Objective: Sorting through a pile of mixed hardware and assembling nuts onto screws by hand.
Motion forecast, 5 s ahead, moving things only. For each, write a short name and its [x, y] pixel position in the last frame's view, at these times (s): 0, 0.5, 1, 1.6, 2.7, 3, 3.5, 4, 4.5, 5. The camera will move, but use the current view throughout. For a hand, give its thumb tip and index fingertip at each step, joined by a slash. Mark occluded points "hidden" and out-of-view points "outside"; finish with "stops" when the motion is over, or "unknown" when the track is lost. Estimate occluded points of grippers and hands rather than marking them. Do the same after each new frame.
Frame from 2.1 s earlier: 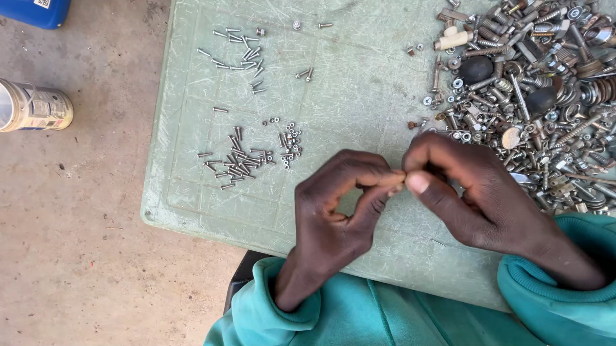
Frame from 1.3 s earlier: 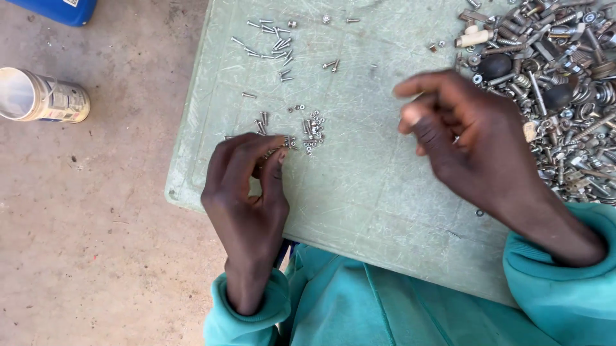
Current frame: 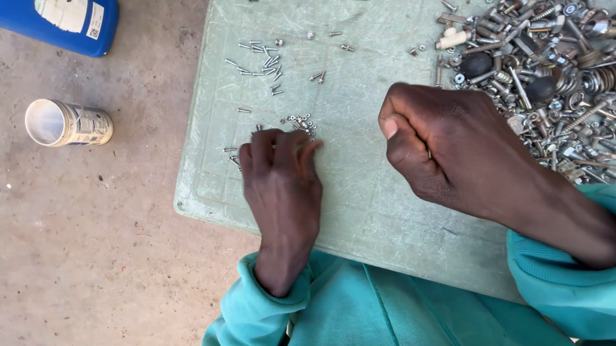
tiny silver nut: hidden hidden hidden hidden [426, 95] [452, 135] [447, 150] [444, 145] [432, 146] [422, 150]
left hand: [313, 139]/[305, 139] [285, 164]/[316, 128] [167, 180]/[179, 148] [179, 172]/[210, 121] [276, 133]/[279, 131] [256, 156]/[261, 144] [256, 146]/[270, 139] [264, 136]/[272, 135] [421, 154]/[405, 142] [416, 153]/[388, 155]
right hand: [402, 131]/[406, 142] [417, 122]/[417, 120] [340, 169]/[336, 162] [295, 170]/[289, 162] [425, 110]/[427, 102] [458, 141]/[445, 125] [451, 162]/[448, 145] [451, 160]/[445, 144] [439, 159]/[433, 142] [428, 154]/[423, 140]

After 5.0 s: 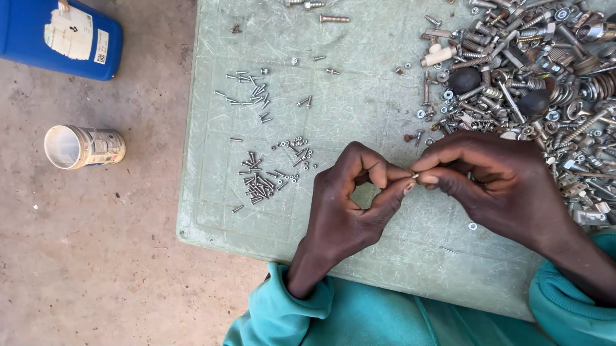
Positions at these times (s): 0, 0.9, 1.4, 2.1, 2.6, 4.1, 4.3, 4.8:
small silver screw: [411, 177] [414, 178] [421, 175] [423, 175] [430, 181] [424, 175] [422, 174] [430, 183]
tiny silver nut: [416, 175] [420, 178] hidden hidden hidden [433, 171] stops
left hand: [408, 181]/[380, 185] [405, 184]/[382, 197] [406, 190]/[415, 191] [412, 178]/[414, 172] [426, 183]/[423, 179] [414, 180]/[414, 178] [413, 181]/[410, 174] [421, 186]/[424, 182]
right hand: [422, 178]/[416, 165] [417, 185]/[418, 172] [426, 176]/[426, 181] [439, 171]/[432, 182] [439, 163]/[444, 196] [439, 179]/[428, 168] [435, 178]/[428, 169] [442, 166]/[440, 196]

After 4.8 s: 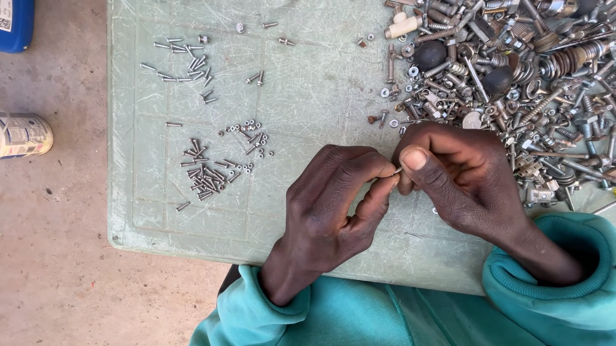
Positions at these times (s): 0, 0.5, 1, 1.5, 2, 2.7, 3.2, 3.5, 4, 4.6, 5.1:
small silver screw: [398, 171] [387, 163] [387, 165] [386, 166] [385, 173] [386, 192] [358, 191] [346, 186] [333, 168] [278, 53] [278, 53]
tiny silver nut: [395, 159] [392, 161] [393, 162] [391, 165] [392, 175] [394, 189] [367, 187] [356, 182] [321, 123] [278, 51] [278, 51]
left hand: [388, 175]/[391, 171] [377, 170]/[375, 167] [379, 170]/[378, 166] [378, 169]/[378, 167] [387, 178]/[385, 174] [355, 212]/[356, 208] [318, 216]/[315, 211] [305, 214]/[300, 208] [284, 206]/[282, 198] [190, 178]/[202, 162] [195, 172]/[224, 144]
right hand: [410, 152]/[407, 184] [426, 159]/[405, 181] [454, 148]/[395, 178] [457, 157]/[393, 176] [474, 161]/[400, 162] [381, 184]/[393, 203] [338, 201]/[345, 196] [323, 205]/[330, 194] [304, 172]/[329, 192] [264, 163]/[266, 157] [399, 129]/[404, 174]

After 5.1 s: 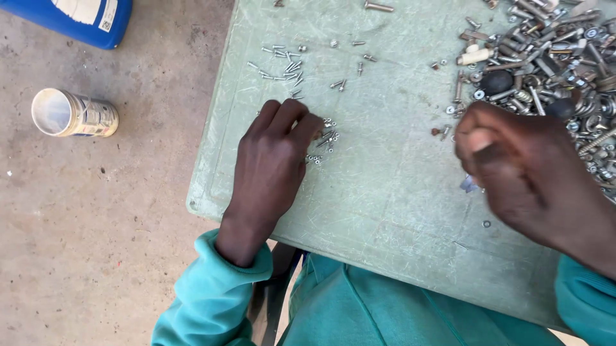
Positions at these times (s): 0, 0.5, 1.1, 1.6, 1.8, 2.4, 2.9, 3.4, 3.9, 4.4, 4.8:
small silver screw: hidden hidden [344, 138] [469, 152] [471, 149] [480, 154] [476, 156] [466, 155] [474, 156] stops
left hand: [283, 151]/[313, 130] [306, 130]/[321, 122] [338, 146]/[338, 139] [462, 158]/[443, 151] [461, 155]/[447, 164] [476, 163]/[452, 195] [470, 162]/[438, 197] [457, 162]/[424, 196] [459, 164]/[427, 192] stops
right hand: [480, 127]/[474, 170] [474, 164]/[457, 160] [463, 163]/[452, 153] [482, 153]/[466, 149] [473, 158]/[462, 146] [474, 163]/[463, 160] [477, 163]/[464, 161] [475, 161]/[459, 157] [484, 155]/[461, 161] [473, 157]/[454, 160] [471, 171]/[459, 158]

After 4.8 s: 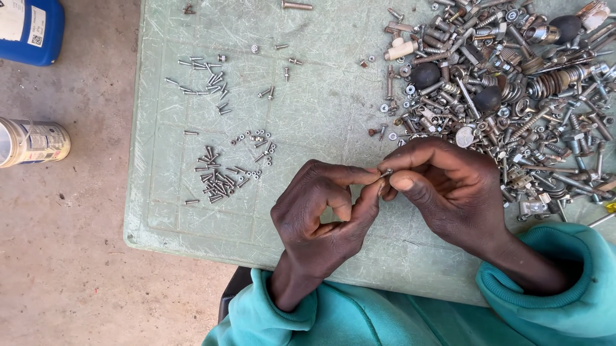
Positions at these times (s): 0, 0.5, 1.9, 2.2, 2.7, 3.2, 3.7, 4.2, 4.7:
small silver screw: [384, 175] [383, 177] [393, 194] [395, 190] [328, 166] [379, 176] [382, 176] [377, 182] [383, 169]
tiny silver nut: [389, 172] [387, 176] hidden hidden [378, 187] [398, 168] [390, 174] [383, 180] [388, 167]
left hand: [380, 181]/[345, 221] [381, 187]/[352, 221] [391, 196]/[344, 232] [390, 193]/[345, 230] [323, 175]/[300, 197] [371, 181]/[354, 199] [373, 182]/[358, 200] [371, 186]/[349, 215] [375, 175]/[339, 205]
right hand: [396, 182]/[387, 166] [392, 184]/[385, 174] [402, 185]/[397, 200] [404, 176]/[420, 215] [387, 189]/[380, 180] [406, 165]/[396, 166] [396, 174]/[384, 172] [391, 178]/[379, 177] [399, 177]/[392, 161]

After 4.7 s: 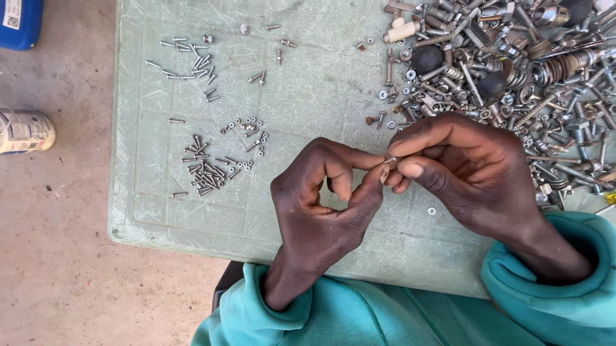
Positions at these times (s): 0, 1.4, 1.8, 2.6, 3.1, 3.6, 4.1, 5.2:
small silver screw: [389, 161] [486, 108] [490, 128] [483, 105] [486, 110] [489, 111] stops
tiny silver nut: [394, 159] hidden hidden [492, 104] [496, 109] [496, 111] [500, 116] [492, 112]
left hand: [381, 168]/[342, 200] [472, 116]/[399, 121] [482, 134]/[427, 163] [467, 110]/[410, 143] [469, 113]/[413, 145] [471, 115]/[416, 147] [475, 119]/[415, 150] [486, 118]/[469, 93]
right hand: [405, 170]/[398, 152] [499, 114]/[505, 98] [510, 116]/[477, 154] [560, 103]/[478, 140] [538, 113]/[501, 89] [547, 116]/[473, 150] [496, 118]/[493, 95] [505, 123]/[493, 105]

